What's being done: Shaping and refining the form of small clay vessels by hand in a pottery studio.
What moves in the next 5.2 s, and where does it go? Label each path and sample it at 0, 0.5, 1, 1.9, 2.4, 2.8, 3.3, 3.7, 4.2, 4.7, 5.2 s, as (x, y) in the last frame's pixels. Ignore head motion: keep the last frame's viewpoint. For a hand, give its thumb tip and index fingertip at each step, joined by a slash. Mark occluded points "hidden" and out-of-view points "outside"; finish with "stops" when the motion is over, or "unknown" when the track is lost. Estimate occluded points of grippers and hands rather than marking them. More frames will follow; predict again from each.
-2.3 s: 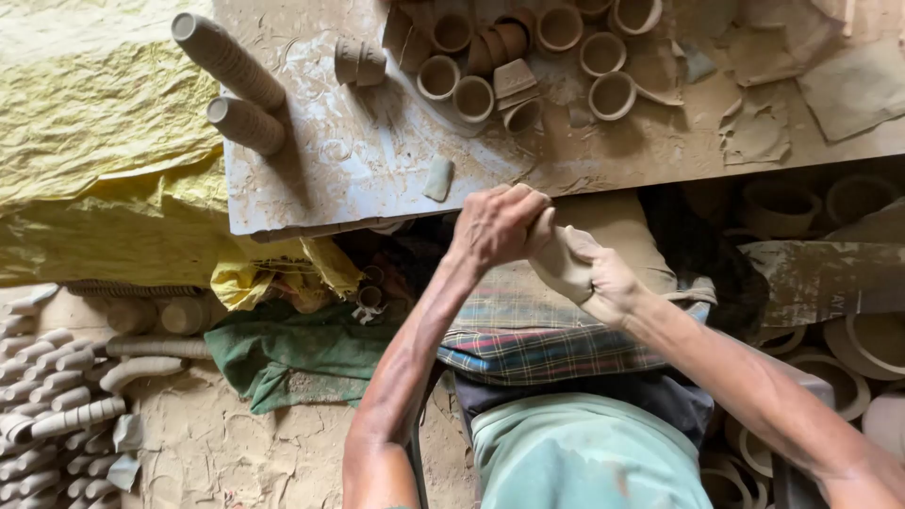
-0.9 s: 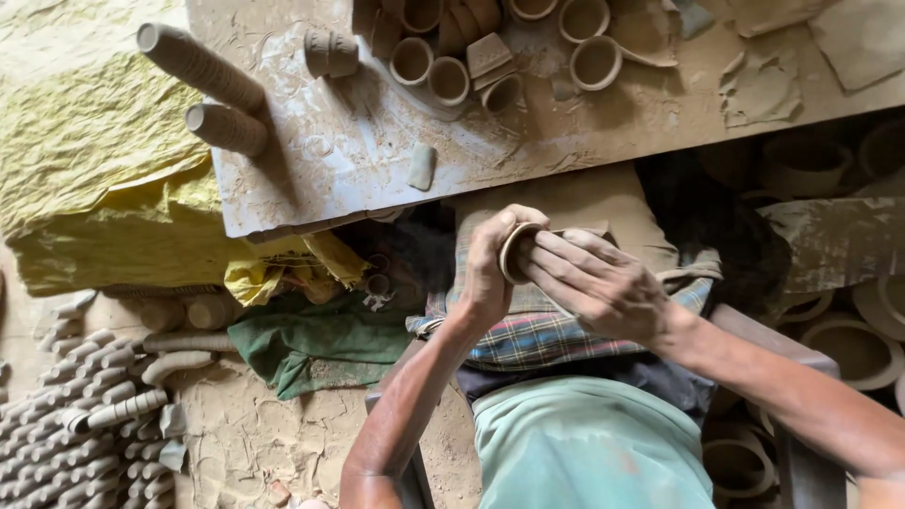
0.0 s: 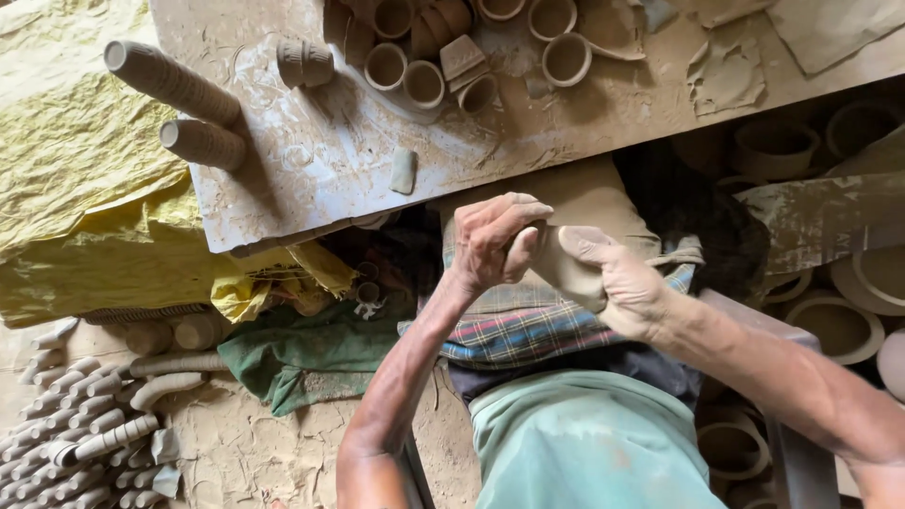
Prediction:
small clay cup: (526, 243) (528, 226) (524, 225) (522, 218) (477, 266) (496, 257) (504, 250) (500, 234) (498, 230) (478, 227) (490, 234)
dusty piece of sandpaper: (570, 264) (575, 227) (559, 229) (555, 242) (597, 217) (580, 229) (540, 245) (528, 254) (514, 253) (514, 250) (539, 223)
left hand: (536, 218)/(546, 208) (517, 184)/(546, 200) (514, 187)/(540, 199) (529, 195)/(529, 194) (463, 214)/(497, 241) (473, 215)/(506, 230) (493, 215)/(518, 230) (488, 199)/(511, 211) (486, 197)/(508, 207) (458, 193)/(484, 200) (475, 200)/(508, 211)
right hand: (569, 232)/(544, 238) (556, 259)/(529, 247) (536, 253)/(522, 242) (561, 221)/(530, 219) (595, 213)/(573, 195) (558, 264)/(541, 235) (517, 270)/(500, 247) (506, 280)/(487, 250) (493, 283)/(491, 262) (511, 273)/(485, 249) (516, 251)/(494, 230)

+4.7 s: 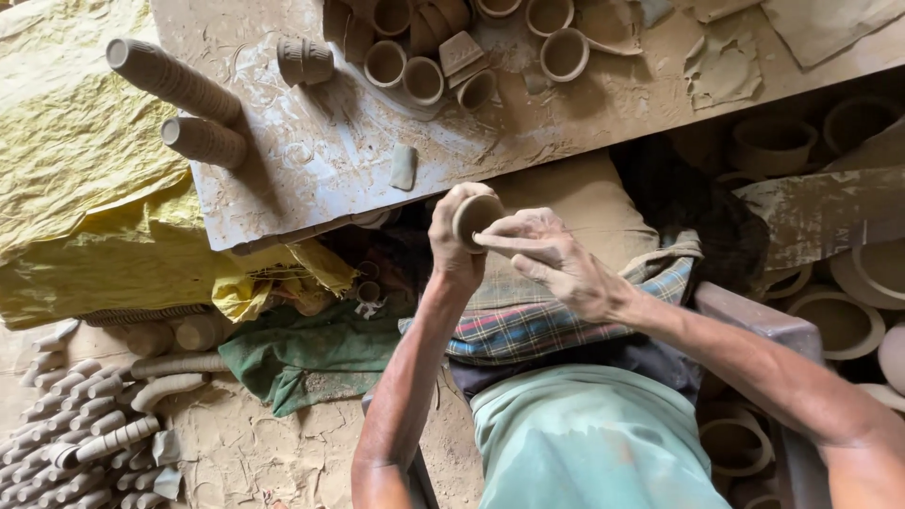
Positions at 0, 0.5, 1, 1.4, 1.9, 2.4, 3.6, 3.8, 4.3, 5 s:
small clay cup: (479, 223) (492, 231) (492, 225) (507, 216) (515, 252) (506, 202) (482, 263) (498, 263) (500, 252) (495, 247)
dusty piece of sandpaper: (516, 246) (540, 219) (531, 261) (541, 253) (562, 274) (551, 216) (606, 227) (590, 231) (550, 252) (539, 260)
left hand: (459, 189)/(486, 197) (476, 196)/(509, 208) (482, 203)/(498, 198) (503, 205)/(506, 186) (527, 245)/(531, 226) (514, 176)/(495, 172) (446, 234)/(507, 258) (473, 226)/(519, 242) (494, 222)/(514, 240) (477, 208)/(503, 233)
right hand: (513, 269)/(487, 245) (518, 248)/(495, 227) (511, 255)/(486, 262) (513, 249)/(505, 242) (549, 241)/(521, 250) (528, 226)/(514, 203) (605, 213)/(581, 202) (572, 251)/(552, 237) (547, 250)/(510, 244) (538, 286)/(507, 262)

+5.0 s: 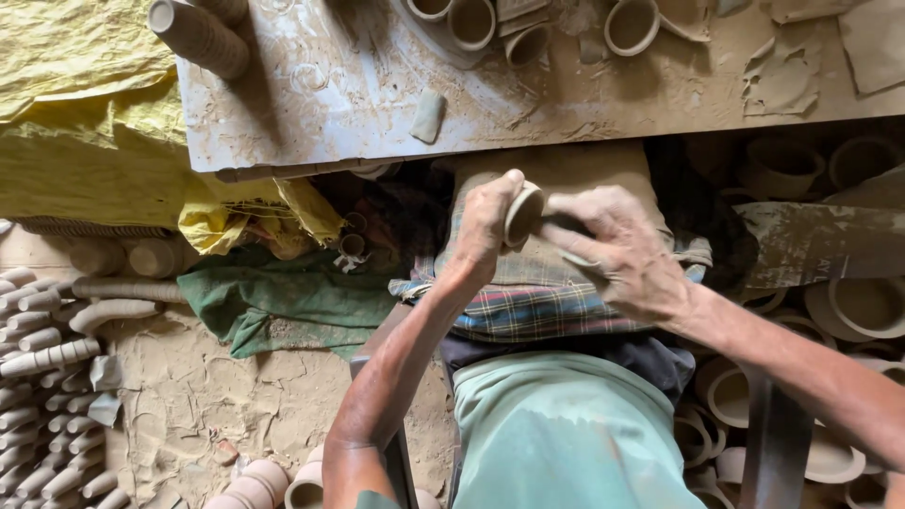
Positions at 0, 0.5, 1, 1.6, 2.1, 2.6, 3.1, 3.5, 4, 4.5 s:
small clay cup: (522, 216) (522, 217) (523, 216) (514, 212) (515, 209) (511, 205) (509, 197) (512, 200) (412, 201) (327, 136)
dusty piece of sandpaper: (573, 238) (576, 223) (574, 228) (586, 198) (539, 227) (541, 219) (532, 218) (539, 219) (634, 218) (629, 219)
left hand: (512, 171)/(532, 203) (516, 177)/(529, 206) (519, 176)/(532, 207) (506, 163)/(531, 197) (505, 170)/(523, 198) (496, 163)/(526, 191) (500, 163)/(517, 181) (539, 186)/(510, 169) (384, 164)/(432, 176) (350, 135)/(319, 124)
right hand: (565, 265)/(538, 234) (575, 221)/(535, 214) (562, 239)/(531, 219) (560, 219)/(531, 206) (526, 231)/(505, 214) (510, 228)/(498, 208) (513, 249)/(497, 226) (552, 188)/(519, 193) (642, 204)/(609, 187) (641, 203)/(617, 192)

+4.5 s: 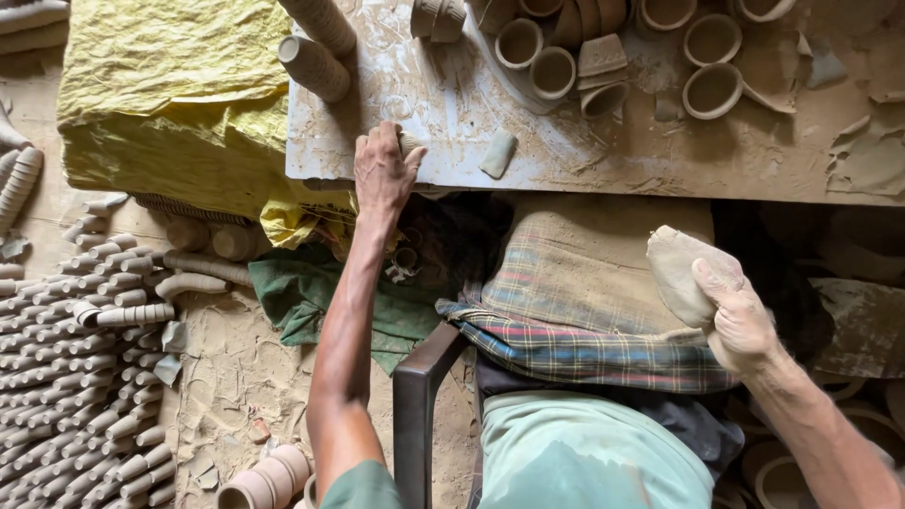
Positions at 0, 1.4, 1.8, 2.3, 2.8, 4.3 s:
small ribbed clay cup: hidden (639, 236) (624, 234) (582, 241) (567, 230) (550, 212)
dusty piece of sandpaper: (687, 274) (663, 265) (663, 266) (656, 268) (604, 256) (583, 238)
left hand: (423, 148)/(396, 134) (634, 259)/(632, 202) (636, 267)/(615, 182) (561, 201)/(595, 217) (548, 190)/(576, 210) (538, 193)/(555, 199)
right hand: (703, 261)/(679, 245) (688, 259)/(662, 235) (672, 262)/(645, 234) (634, 280)/(636, 235) (577, 275)/(588, 215) (560, 274)/(566, 215)

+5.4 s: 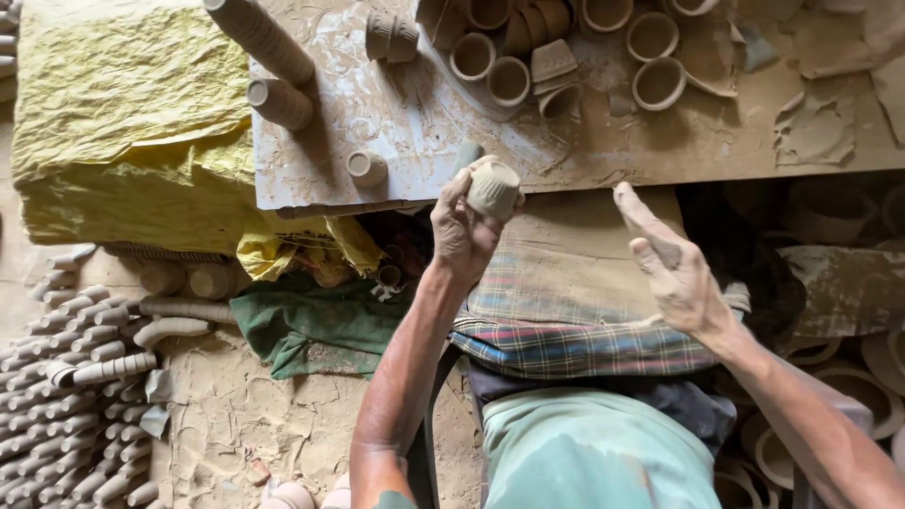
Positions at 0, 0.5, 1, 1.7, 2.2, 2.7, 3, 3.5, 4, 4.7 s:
small clay cup: (366, 168) (366, 168) (366, 168) (366, 168) (254, 76) (257, 79) (282, 46) stops
small ribbed clay cup: (492, 189) (270, 104) (265, 102) (266, 98) hidden hidden hidden hidden hidden hidden
small clay cup: (379, 37) (379, 37) (379, 37) (379, 37) (379, 37) (379, 37) (379, 37) (349, 63) (573, 159) (651, 230)
dusty piece of sandpaper: (648, 228) (669, 224) (663, 222) (659, 220) (664, 223) (666, 225) (669, 225) (666, 229) (665, 224) (666, 219)
left hand: (463, 171)/(481, 142) (299, 95)/(266, 88) (296, 99)/(264, 93) (362, 152)/(349, 146) (272, 93)/(240, 73) (269, 98)/(246, 82) (333, 50)/(321, 38) (322, 84)/(342, 76) (508, 160)/(530, 150) (629, 279)/(622, 185)
right hand: (631, 243)/(621, 198) (657, 237)/(647, 198) (650, 236)/(644, 199) (648, 235)/(641, 196) (650, 237)/(643, 196) (654, 240)/(645, 201) (654, 240)/(647, 200) (654, 244)/(645, 205) (655, 235)/(644, 198) (701, 209)/(657, 192)

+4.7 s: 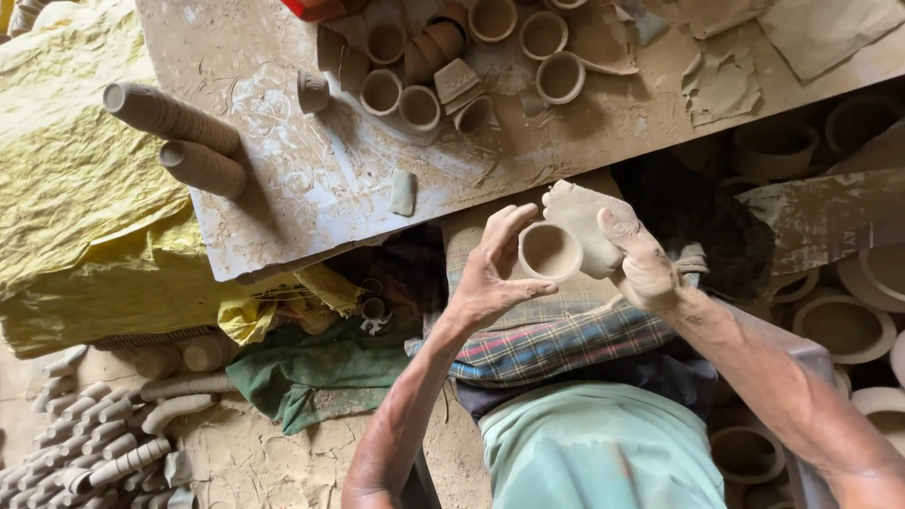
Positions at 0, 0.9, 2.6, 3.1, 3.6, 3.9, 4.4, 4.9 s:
small clay cup: (549, 252) (533, 243) hidden hidden (563, 255) (552, 274) (546, 288) (547, 295)
dusty piece of sandpaper: (583, 226) (581, 234) (567, 231) (611, 233) (591, 241) (588, 253) (602, 256) (600, 255)
left hand: (556, 293)/(531, 204) (535, 253)/(537, 212) unknown
right hand: (607, 213)/(572, 201) (596, 210)/(558, 194) (589, 185)/(568, 196) (618, 189)/(608, 190) (602, 193)/(588, 206) (612, 209)/(583, 220) (628, 200)/(606, 213) (623, 206)/(604, 214)

